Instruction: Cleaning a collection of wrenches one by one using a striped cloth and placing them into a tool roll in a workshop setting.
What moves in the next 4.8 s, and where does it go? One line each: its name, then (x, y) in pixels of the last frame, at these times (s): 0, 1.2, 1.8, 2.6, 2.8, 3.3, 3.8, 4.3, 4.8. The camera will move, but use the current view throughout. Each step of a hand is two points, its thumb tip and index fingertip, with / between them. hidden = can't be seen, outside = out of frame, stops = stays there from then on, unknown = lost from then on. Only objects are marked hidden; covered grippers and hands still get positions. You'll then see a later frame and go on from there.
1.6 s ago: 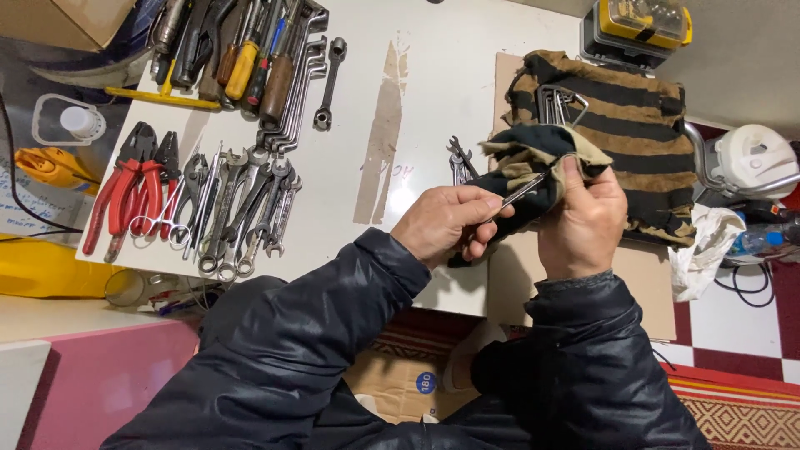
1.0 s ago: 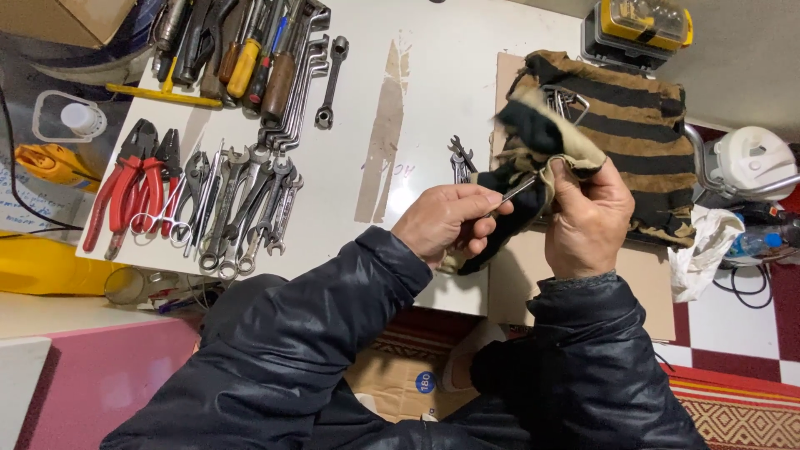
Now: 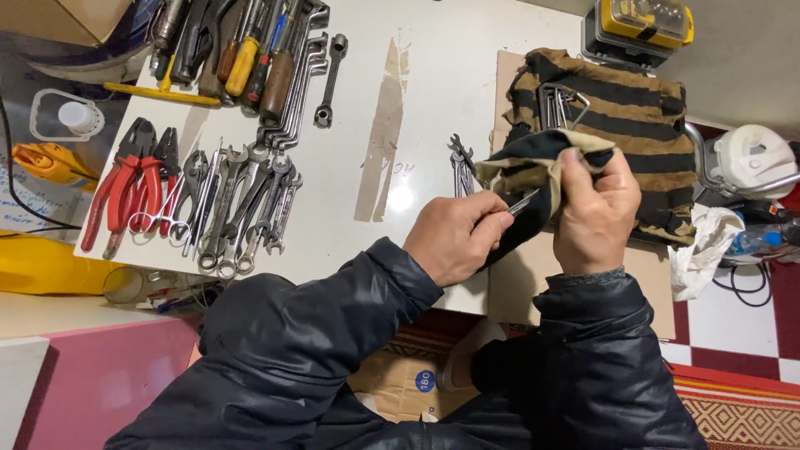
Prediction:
small silver wrench: (522, 204) (526, 189) (524, 177) (524, 188) (524, 195) (517, 172) (513, 185) (524, 191) (515, 189)
black and tan striped wiping cloth: (538, 172) (536, 175) (544, 164) (531, 177) (531, 178) (540, 168) (527, 168) (529, 186) (518, 186)
left hand: (503, 217)/(507, 223) (498, 193)/(510, 205) (497, 183)/(505, 206) (505, 187)/(512, 210) (507, 198)/(514, 215) (492, 184)/(505, 192) (501, 192)/(512, 209) (507, 198)/(514, 220) (502, 196)/(511, 208)
right hand: (569, 150)/(569, 138) (578, 160)/(583, 142) (565, 164)/(564, 129) (565, 157)/(564, 147) (587, 154)/(568, 158) (554, 167)/(572, 141) (524, 176)/(540, 153) (557, 150)/(572, 159) (527, 167)/(542, 164)

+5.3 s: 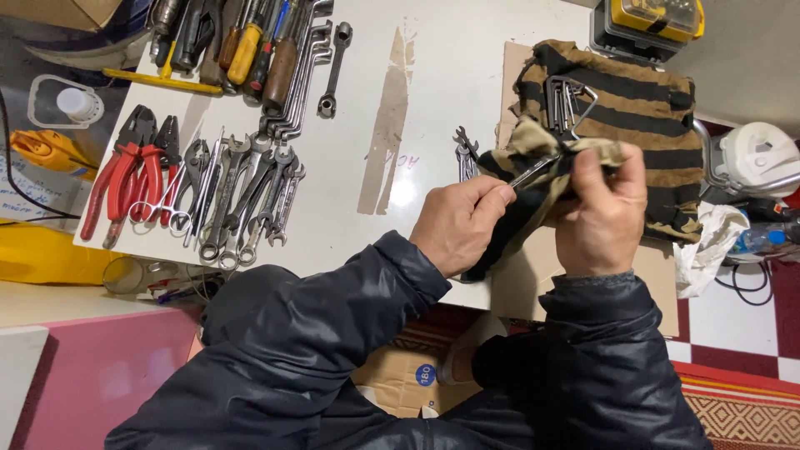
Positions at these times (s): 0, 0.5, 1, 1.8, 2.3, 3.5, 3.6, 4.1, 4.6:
small silver wrench: (526, 175) (529, 184) (525, 184) (532, 180) (527, 188) (517, 187) (511, 189) (525, 194) (512, 190)
black and tan striped wiping cloth: (538, 183) (539, 182) (535, 180) (547, 176) (538, 178) (529, 192) (524, 205) (535, 198) (518, 204)
left hand: (505, 191)/(513, 199) (512, 195)/(513, 196) (507, 188)/(519, 208) (508, 196)/(518, 221) (511, 195)/(516, 215) (499, 193)/(500, 202) (495, 187)/(494, 199) (507, 207)/(516, 213) (493, 194)/(496, 199)
right hand: (587, 154)/(588, 156) (584, 146)/(590, 153) (560, 150)/(570, 153) (602, 144)/(609, 145) (561, 144)/(567, 149) (532, 170)/(549, 164) (530, 183)/(546, 171) (547, 163)/(558, 159) (527, 162)/(539, 154)

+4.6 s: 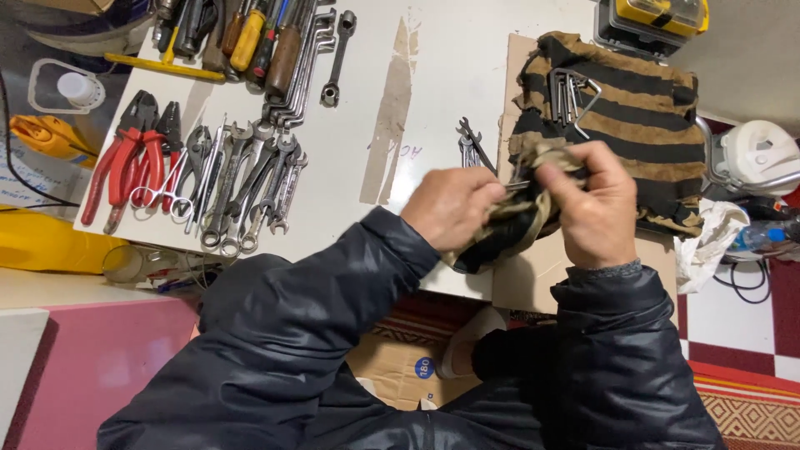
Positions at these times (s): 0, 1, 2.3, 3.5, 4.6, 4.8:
small silver wrench: (516, 186) (519, 155) (507, 161) (503, 164) (512, 166) (512, 164)
black and tan striped wiping cloth: (522, 200) (525, 177) (505, 198) (508, 193) (516, 194) (514, 197)
left hand: (498, 190)/(500, 195) (499, 171)/(506, 165) (494, 174)/(503, 174) (475, 182)/(474, 172) (498, 183)/(487, 167) (492, 174)/(494, 182)
right hand: (532, 158)/(544, 150) (542, 131)/(582, 125) (517, 140)/(522, 147) (544, 128)/(534, 137) (560, 135)/(551, 141) (542, 138)/(538, 141)

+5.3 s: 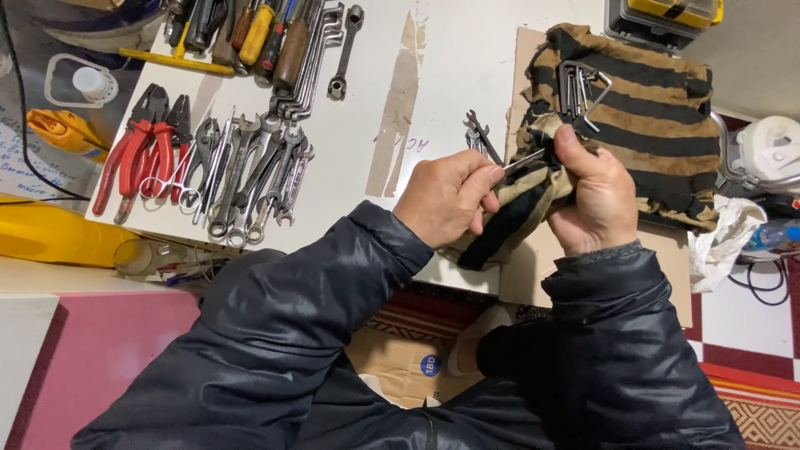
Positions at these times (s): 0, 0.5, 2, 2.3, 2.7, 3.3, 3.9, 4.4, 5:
small silver wrench: (524, 160) (523, 162) (523, 162) (518, 164) (526, 162) (535, 156) (527, 161) (534, 155) (519, 144)
black and tan striped wiping cloth: (525, 191) (523, 193) (520, 196) (511, 203) (521, 198) (506, 207) (515, 201) (499, 211) (520, 190)
left hand: (492, 171)/(498, 187) (494, 167)/(498, 190) (493, 169)/(498, 185) (496, 171)/(501, 187) (496, 168)/(503, 187) (498, 166)/(494, 176) (501, 170)/(498, 169) (497, 178)/(494, 167) (482, 153)/(478, 146)
right hand: (568, 130)/(558, 139) (562, 131)/(552, 139) (559, 139)/(546, 146) (531, 147)/(525, 154) (552, 135)/(544, 146) (531, 147)/(529, 157) (553, 140)/(543, 144) (522, 157)/(520, 163) (569, 141)/(578, 131)

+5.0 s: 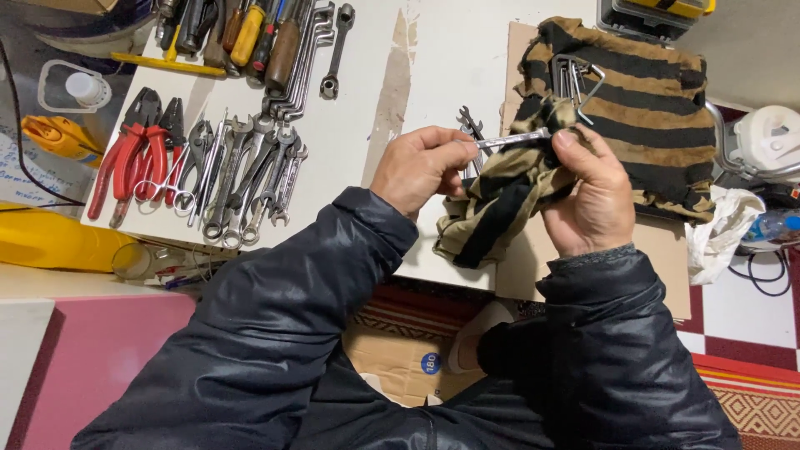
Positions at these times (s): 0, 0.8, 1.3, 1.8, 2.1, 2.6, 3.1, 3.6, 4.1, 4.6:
small silver wrench: (510, 140) (459, 133) (451, 125) (469, 147) (449, 126) (409, 111) (426, 109) (451, 128) (436, 117) (480, 140)
black and tan striped wiping cloth: (512, 185) (492, 193) (506, 173) (504, 168) (484, 176) (496, 165) (487, 172) (473, 200) (477, 190) (510, 177)
left hand: (473, 149)/(469, 143) (472, 129)/(471, 132) (454, 131)/(469, 141) (510, 167)/(495, 160) (490, 135)/(478, 132) (443, 115)/(439, 120) (473, 110)/(460, 108) (489, 142)/(480, 137) (472, 125)/(463, 130) (473, 154)/(488, 156)
right hand: (559, 134)/(567, 125) (503, 163)/(512, 146) (558, 135)/(546, 131) (564, 126)/(533, 136) (466, 200)/(496, 146) (564, 163)/(545, 145) (501, 181)/(530, 139) (484, 199)/(497, 140) (481, 212)/(499, 133) (536, 152)/(535, 147)

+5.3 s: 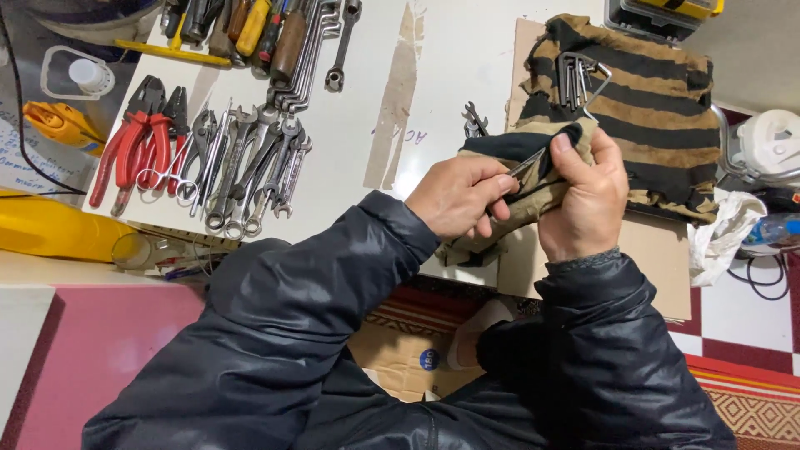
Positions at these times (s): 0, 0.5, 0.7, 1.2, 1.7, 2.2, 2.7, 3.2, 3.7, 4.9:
small silver wrench: (525, 166) (537, 144) (526, 165) (539, 145) (532, 170) (534, 171) (543, 150) (538, 172) (538, 162) (539, 142)
black and tan striped wiping cloth: (525, 172) (509, 182) (524, 180) (514, 181) (529, 169) (532, 173) (514, 184) (526, 164) (521, 166) (514, 182)
left hand: (503, 183)/(513, 186) (500, 174)/(510, 181) (507, 183)/(517, 195) (498, 180)/(512, 187) (507, 189)/(518, 203) (515, 192)/(521, 208) (503, 190)/(513, 205) (515, 191)/(527, 204) (514, 188)/(520, 215) (506, 167)/(517, 186)
right hand: (560, 132)/(583, 129) (525, 153)/(523, 157) (557, 142)/(551, 145) (525, 156)/(523, 160) (563, 134)/(554, 140) (564, 137)/(561, 147) (528, 159)/(531, 162) (575, 134)/(565, 142) (581, 136)/(550, 145) (531, 147)/(531, 158)

